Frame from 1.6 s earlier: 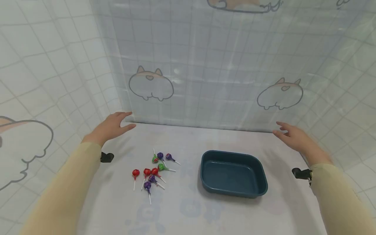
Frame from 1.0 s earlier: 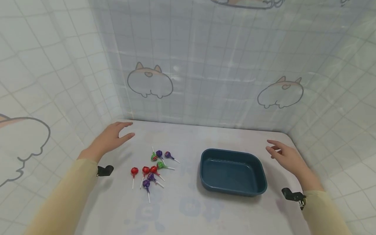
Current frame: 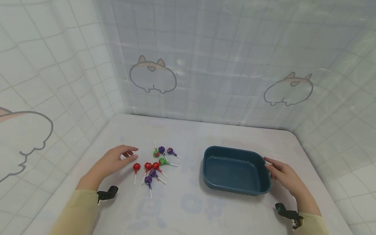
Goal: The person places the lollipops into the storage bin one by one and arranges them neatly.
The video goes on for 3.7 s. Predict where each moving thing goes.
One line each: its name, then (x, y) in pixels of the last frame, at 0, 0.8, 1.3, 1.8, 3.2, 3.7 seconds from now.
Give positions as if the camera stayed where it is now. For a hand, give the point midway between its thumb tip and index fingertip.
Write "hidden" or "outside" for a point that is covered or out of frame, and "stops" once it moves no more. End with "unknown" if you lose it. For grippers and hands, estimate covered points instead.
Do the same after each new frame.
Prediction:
dark teal storage bin: (237, 170) (231, 171) (221, 177) stops
red lollipop: (136, 170) (137, 169) (136, 168) (136, 167) (188, 153) (208, 156)
left hand: (131, 155) (133, 166) (133, 168) (131, 167) (184, 153) (205, 155)
right hand: (262, 162) (255, 164) (245, 167) stops

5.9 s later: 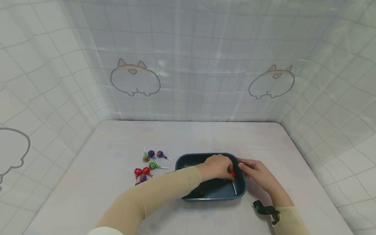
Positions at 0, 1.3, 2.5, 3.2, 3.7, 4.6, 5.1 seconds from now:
red lollipop: (137, 174) (137, 174) (137, 174) (137, 174) (137, 174) (137, 172) (134, 157)
left hand: (229, 180) (229, 178) (199, 159) (158, 155) (137, 164) (133, 172) (130, 155)

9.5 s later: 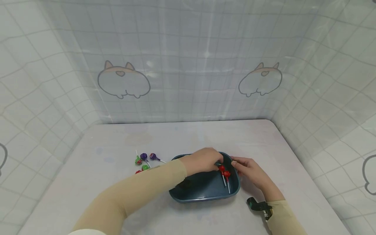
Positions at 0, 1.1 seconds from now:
left hand: (215, 169) (194, 152)

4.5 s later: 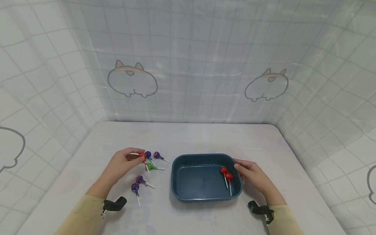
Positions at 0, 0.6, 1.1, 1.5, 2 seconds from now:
red lollipop: (143, 158) (165, 154) (184, 152) (204, 156) (220, 163)
left hand: (138, 156) (159, 151) (180, 150) (200, 153) (217, 160)

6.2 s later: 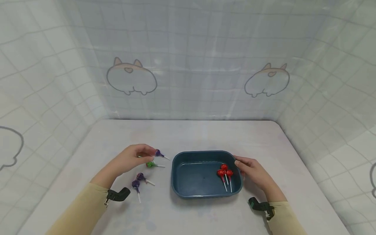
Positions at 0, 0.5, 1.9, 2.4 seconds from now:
purple lollipop: (136, 187) (136, 187) (135, 185) (138, 168)
left hand: (148, 157) (132, 171) (129, 183) (132, 166)

